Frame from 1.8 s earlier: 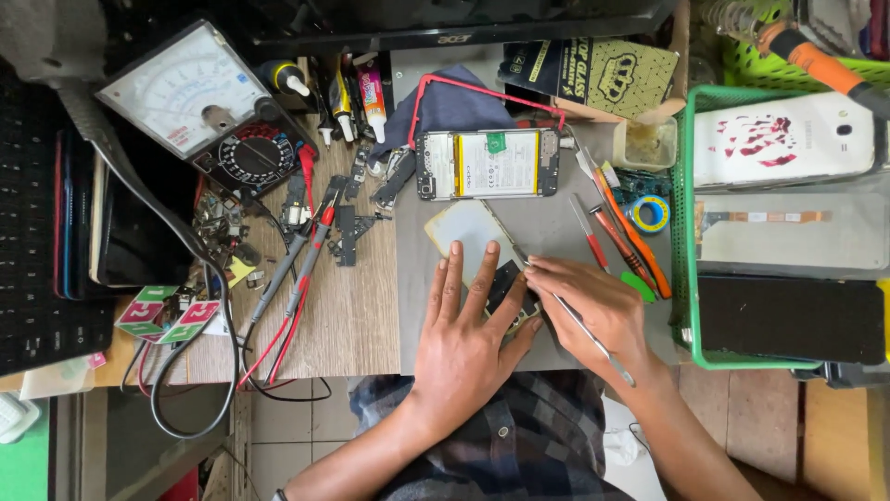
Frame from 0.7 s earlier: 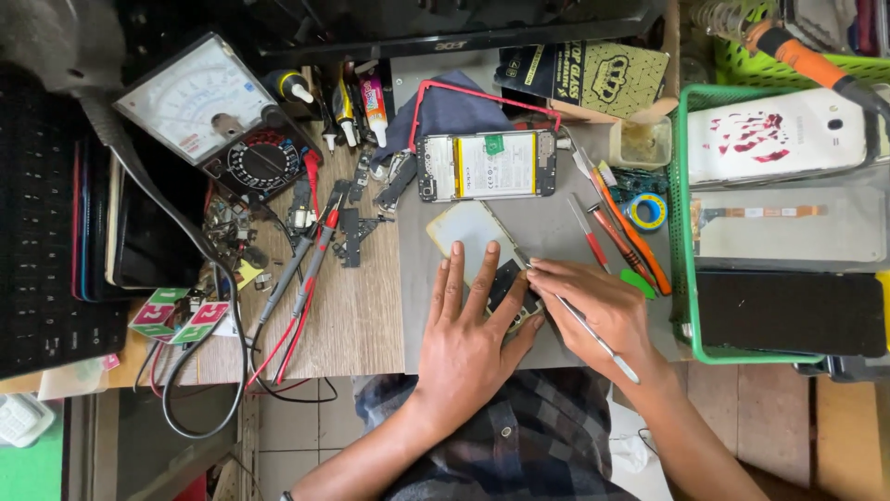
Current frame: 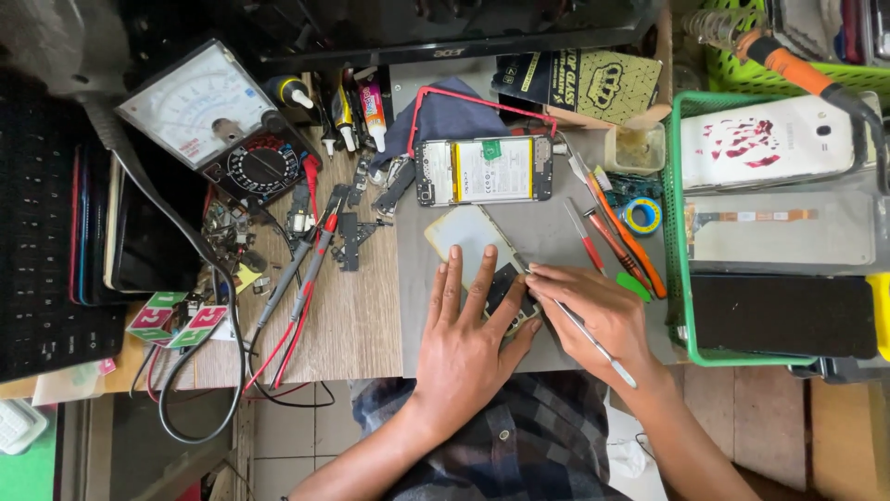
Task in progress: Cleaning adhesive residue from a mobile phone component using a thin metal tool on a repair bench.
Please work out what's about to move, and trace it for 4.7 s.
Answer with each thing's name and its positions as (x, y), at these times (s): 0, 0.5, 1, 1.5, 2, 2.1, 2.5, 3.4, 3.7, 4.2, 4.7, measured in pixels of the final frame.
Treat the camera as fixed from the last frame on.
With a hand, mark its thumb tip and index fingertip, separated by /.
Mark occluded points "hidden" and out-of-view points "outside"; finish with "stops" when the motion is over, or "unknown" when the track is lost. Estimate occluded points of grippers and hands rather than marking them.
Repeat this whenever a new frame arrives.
thin metal scraper tool: (580, 326) (566, 313) (580, 327) (572, 314) (579, 327) (569, 317) (597, 321) (566, 345) (573, 350) (564, 343) (567, 345)
phone back cover: (481, 266) (480, 264) (481, 264) (481, 265) (480, 265) (479, 265) (487, 283) (478, 281) stops
left hand: (537, 318)/(523, 280) (535, 318)/(524, 276) (536, 319)/(524, 279) (538, 319)/(525, 275) (537, 319)/(523, 281) (535, 322)/(524, 275) (530, 342)/(514, 298) (532, 329)/(510, 280) stops
right hand: (535, 292)/(528, 282) (524, 284)/(517, 271) (534, 292)/(526, 280) (528, 283)/(521, 271) (535, 294)/(526, 282) (528, 285)/(520, 273) (550, 291)/(553, 274) (524, 307)/(524, 298) stops

